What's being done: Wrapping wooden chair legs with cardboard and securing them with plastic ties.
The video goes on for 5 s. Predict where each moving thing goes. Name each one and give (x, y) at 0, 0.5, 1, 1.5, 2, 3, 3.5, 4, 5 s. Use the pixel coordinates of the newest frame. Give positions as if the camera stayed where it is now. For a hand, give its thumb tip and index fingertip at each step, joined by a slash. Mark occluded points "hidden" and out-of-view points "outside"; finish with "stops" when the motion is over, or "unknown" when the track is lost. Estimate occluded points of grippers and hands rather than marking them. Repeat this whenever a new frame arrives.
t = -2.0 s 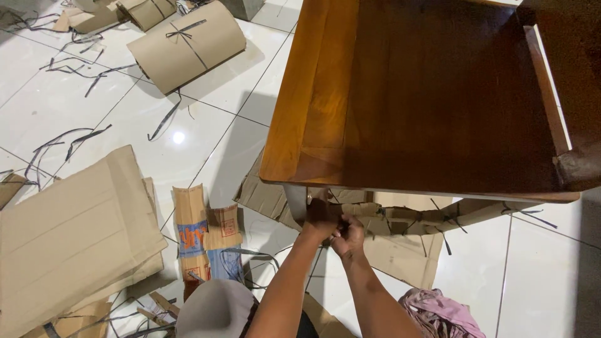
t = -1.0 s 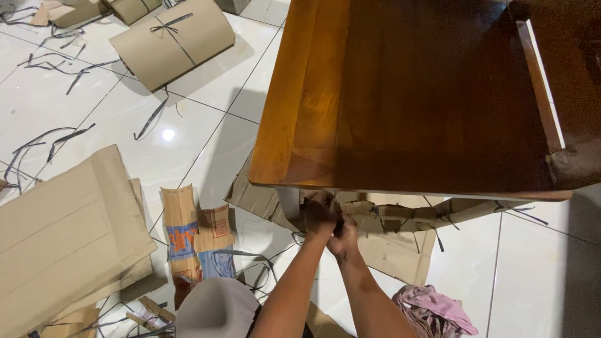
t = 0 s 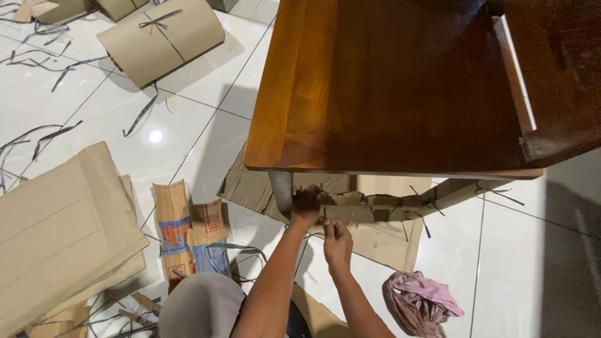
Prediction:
black plastic tie: (325, 213) (325, 197) (328, 195) (331, 216) (329, 217) (324, 212) (337, 198) (336, 205) (339, 199)
left hand: (324, 195)/(323, 198) (325, 190)/(324, 199) (327, 198)/(327, 187) (339, 205)/(329, 186) (337, 186)/(335, 195) (323, 184)/(325, 193) (329, 187)/(331, 195) (334, 199)/(332, 204) (336, 195)/(333, 200)
right hand: (327, 221)/(324, 229) (332, 184)/(337, 192) (348, 182)/(342, 186) (331, 212)/(324, 215) (329, 224)/(325, 225) (339, 220)/(338, 225) (345, 192)/(333, 201) (338, 210)/(344, 212) (337, 202)/(342, 202)

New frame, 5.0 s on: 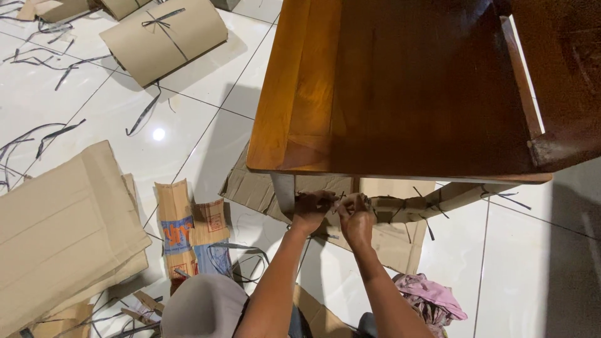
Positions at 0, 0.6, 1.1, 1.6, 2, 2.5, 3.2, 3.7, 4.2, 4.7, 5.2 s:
black plastic tie: (339, 200) (333, 202) (334, 201) (327, 214) (328, 212) (332, 206) (333, 200) stops
left hand: (336, 197)/(333, 201) (328, 185)/(333, 190) (333, 191)/(333, 195) (326, 188)/(322, 191) (326, 183)/(323, 187) (326, 185)/(326, 187) (331, 190)/(332, 191) (332, 188)/(334, 189) (334, 192)/(330, 194) stops
right hand: (337, 204)/(342, 204) (340, 207)/(334, 206) (335, 202)/(334, 206) (330, 223)/(328, 221) (330, 224)/(327, 226) (333, 211)/(329, 215) (339, 203)/(342, 202) (331, 201)/(330, 199) (335, 197)/(336, 202) (337, 197)/(339, 201) (330, 197)/(331, 198)

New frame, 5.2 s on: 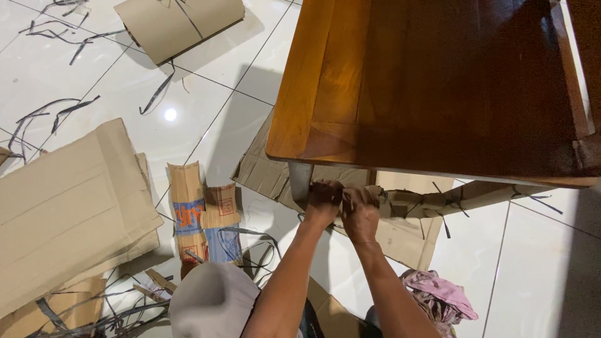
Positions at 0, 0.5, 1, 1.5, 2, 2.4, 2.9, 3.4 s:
black plastic tie: (343, 193) (345, 193) (343, 192) (344, 193) (345, 191) (345, 192) (344, 196) (344, 206)
right hand: (341, 193)/(343, 194) (348, 189)/(354, 189) (346, 198)/(346, 195) (348, 197)/(345, 192) (348, 194)/(346, 193) (348, 194)/(346, 192) (346, 197)/(344, 195) (346, 213)/(342, 211)

